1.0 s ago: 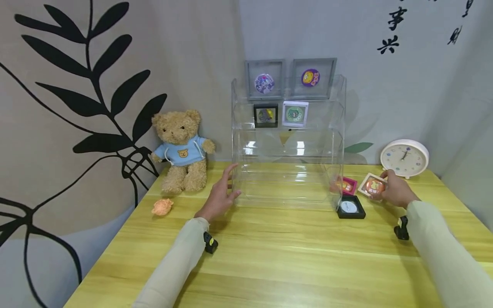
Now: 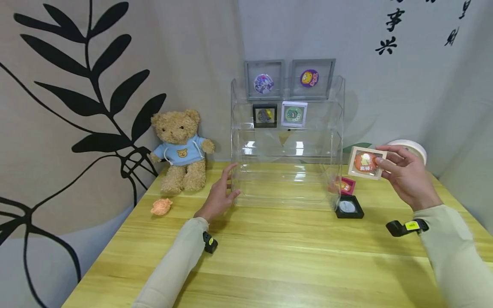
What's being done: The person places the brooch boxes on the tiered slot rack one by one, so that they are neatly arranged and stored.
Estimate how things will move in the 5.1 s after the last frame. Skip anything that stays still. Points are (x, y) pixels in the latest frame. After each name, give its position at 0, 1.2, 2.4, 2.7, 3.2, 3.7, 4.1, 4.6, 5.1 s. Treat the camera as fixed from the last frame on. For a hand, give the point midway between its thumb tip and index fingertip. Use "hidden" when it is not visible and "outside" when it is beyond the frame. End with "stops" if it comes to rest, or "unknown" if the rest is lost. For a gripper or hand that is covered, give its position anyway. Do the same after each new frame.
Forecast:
cream brooch box with orange badge: (367, 163) (275, 136) (270, 141) stops
black brooch box with white badge: (348, 206) (348, 206) (348, 206) (348, 206) (348, 206) (348, 207) (351, 211) (354, 207) (356, 213)
right hand: (370, 154) (274, 130) (287, 141) (318, 162) (342, 197) (341, 206) (342, 210) (344, 206) (353, 202)

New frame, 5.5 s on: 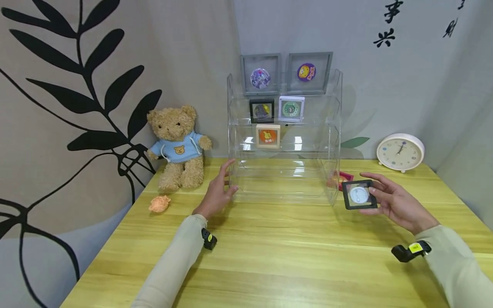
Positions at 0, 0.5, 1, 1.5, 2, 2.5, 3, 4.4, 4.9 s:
black brooch box with white badge: (360, 194) (338, 176) (311, 145) (298, 131) (294, 135) (292, 138) (284, 136) (279, 136) (279, 136)
right hand: (359, 181) (340, 165) (312, 139) (294, 126) (288, 129) (291, 131) (286, 131) (349, 174) (343, 178)

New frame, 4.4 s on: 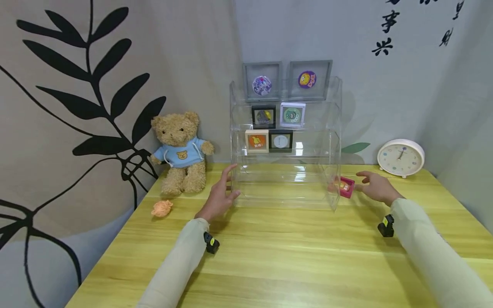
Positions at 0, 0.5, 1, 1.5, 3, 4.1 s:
pink brooch box with yellow badge: (345, 187) (346, 186) (347, 187) (350, 188) (335, 144) hidden
right hand: (350, 179) (344, 183) (342, 186) (345, 183) (335, 135) unknown

